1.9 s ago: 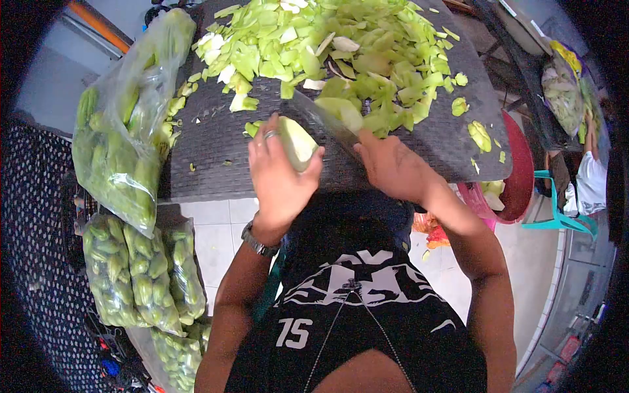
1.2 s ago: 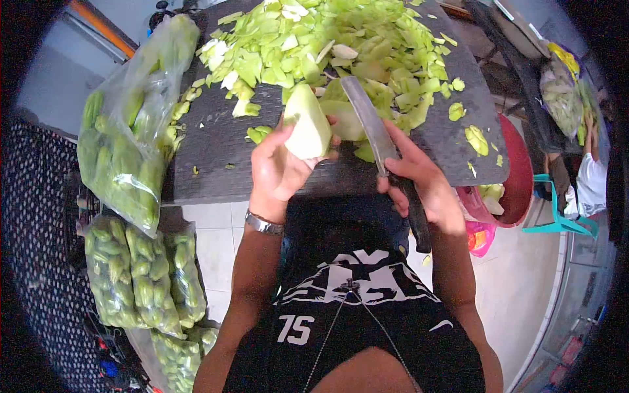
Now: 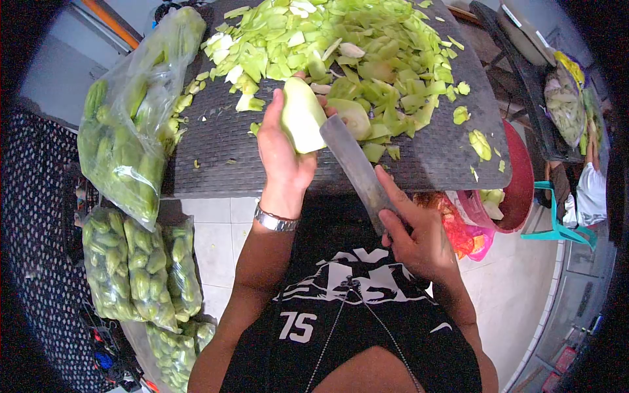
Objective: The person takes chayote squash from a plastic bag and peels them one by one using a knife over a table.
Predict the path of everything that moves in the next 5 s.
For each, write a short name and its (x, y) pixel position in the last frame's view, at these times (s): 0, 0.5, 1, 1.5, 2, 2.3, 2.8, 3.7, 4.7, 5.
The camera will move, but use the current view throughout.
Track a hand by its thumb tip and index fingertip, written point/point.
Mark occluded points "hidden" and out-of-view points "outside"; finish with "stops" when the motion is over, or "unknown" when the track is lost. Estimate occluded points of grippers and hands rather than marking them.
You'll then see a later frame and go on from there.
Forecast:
large kitchen knife with black handle: (368, 185) (368, 184) (367, 178) (368, 188) (369, 188) (373, 190) (359, 171) (350, 151) (412, 132) (412, 146)
peeled chayote half: (303, 116) (303, 114) (321, 127) (323, 124) (317, 124) (318, 126) (298, 119) (300, 122) (306, 95) (535, 115)
left hand: (274, 92)/(303, 78) (277, 91)/(303, 74) (296, 102)/(324, 88) (309, 94)/(338, 96) (287, 99)/(319, 87) (292, 103)/(320, 94) (265, 98)/(300, 86) (262, 102)/(290, 96) (293, 74)/(314, 66) (477, 37)/(503, 47)
right hand: (385, 214)/(382, 170) (385, 217)/(382, 172) (383, 210)/(378, 167) (388, 217)/(379, 175) (384, 207)/(374, 167) (384, 204)/(373, 170) (387, 206)/(378, 167) (366, 173)/(359, 154) (401, 151)/(397, 154) (403, 148)/(398, 156)

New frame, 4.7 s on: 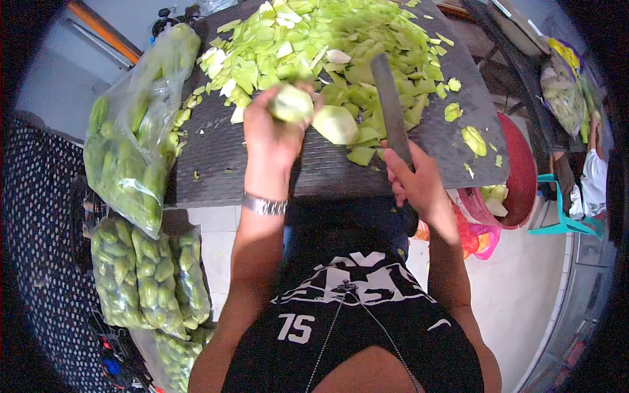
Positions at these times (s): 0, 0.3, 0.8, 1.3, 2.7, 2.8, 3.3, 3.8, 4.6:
large kitchen knife with black handle: (397, 133) (399, 147) (396, 140) (432, 143) (362, 179) (363, 182) (364, 185) (374, 182) (406, 143)
peeled chayote half: (292, 104) (517, 101) hidden hidden hidden hidden hidden hidden hidden
peeled chayote half: (335, 125) (337, 126) (339, 126) (345, 136) (310, 124) (310, 125) (314, 124) (315, 133) (295, 123)
left hand: (277, 85)/(297, 76) (446, 28)/(477, 35) (344, 111)/(304, 117) (354, 145)/(337, 109) (284, 91)/(313, 89) (287, 91)/(316, 91) (288, 90)/(320, 91) (307, 93)/(335, 110) (277, 100)/(301, 94)
right hand: (386, 152)/(384, 156) (389, 150)/(387, 157) (388, 150)/(382, 150) (425, 156)/(416, 152) (378, 207)/(373, 170) (379, 210)/(374, 175) (377, 207)/(370, 171) (398, 201)/(381, 168) (416, 156)/(408, 133)

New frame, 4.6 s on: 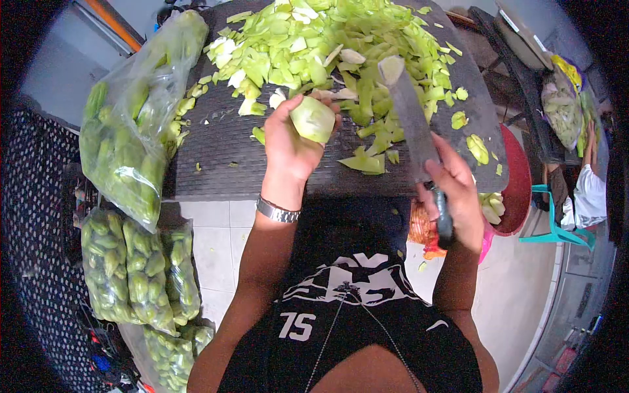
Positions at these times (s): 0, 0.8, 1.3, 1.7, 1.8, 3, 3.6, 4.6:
large kitchen knife with black handle: (421, 147) (403, 173) (409, 139) (402, 141) (404, 139) (440, 131) (422, 139) (387, 75)
peeled chayote half: (313, 119) (539, 139) hidden hidden hidden hidden hidden hidden
whole green chayote: hidden hidden hidden hidden hidden hidden (168, 47) (309, 102)
left hand: (294, 95)/(318, 90) (501, 102)/(501, 104) (181, 103)/(175, 106) (144, 107)/(144, 106) (142, 102)/(138, 102) (149, 87)/(142, 82) (161, 25)/(156, 30) (281, 78)/(302, 75)
right hand: (430, 161)/(422, 138) (406, 162)/(397, 154) (407, 158)/(404, 145) (400, 162)/(396, 153) (401, 160)/(398, 151) (436, 144)/(432, 138) (442, 148)/(445, 144) (379, 116)/(392, 82)

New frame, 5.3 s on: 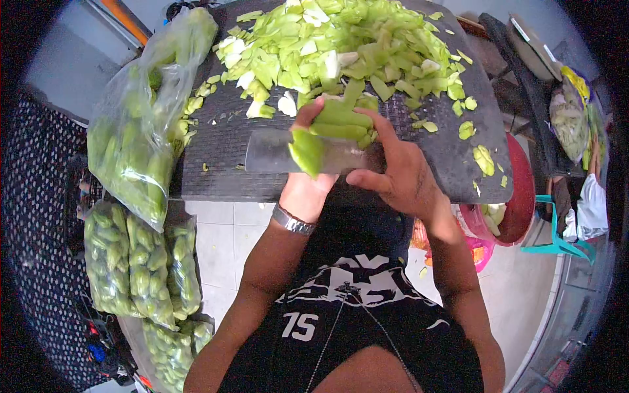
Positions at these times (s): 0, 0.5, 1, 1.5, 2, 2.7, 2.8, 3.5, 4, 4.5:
large kitchen knife with black handle: (339, 155) (331, 148) (330, 155) (345, 104) (374, 98) (341, 172) (349, 158) (341, 161) (384, 109) (379, 119)
whole green chayote: (339, 123) (332, 119) (333, 124) (341, 137) (316, 133) (344, 142) (344, 149) (340, 155) (328, 171) (325, 145)
left hand: (311, 102)/(339, 98) (299, 99)/(328, 95) (300, 104)/(334, 97) (315, 116)/(327, 108) (284, 99)/(315, 99) (311, 106)/(353, 107) (315, 110)/(360, 123) (350, 161)/(343, 127) (341, 188)/(341, 140) (325, 136)/(344, 127)
right hand: (347, 177)/(366, 113) (337, 182)/(370, 92) (339, 183)/(360, 104) (358, 136)/(370, 100) (387, 117)/(393, 115) (351, 188)/(382, 157) (356, 176)/(386, 149) (356, 176)/(386, 161) (400, 135)/(407, 126) (398, 147)/(404, 144)

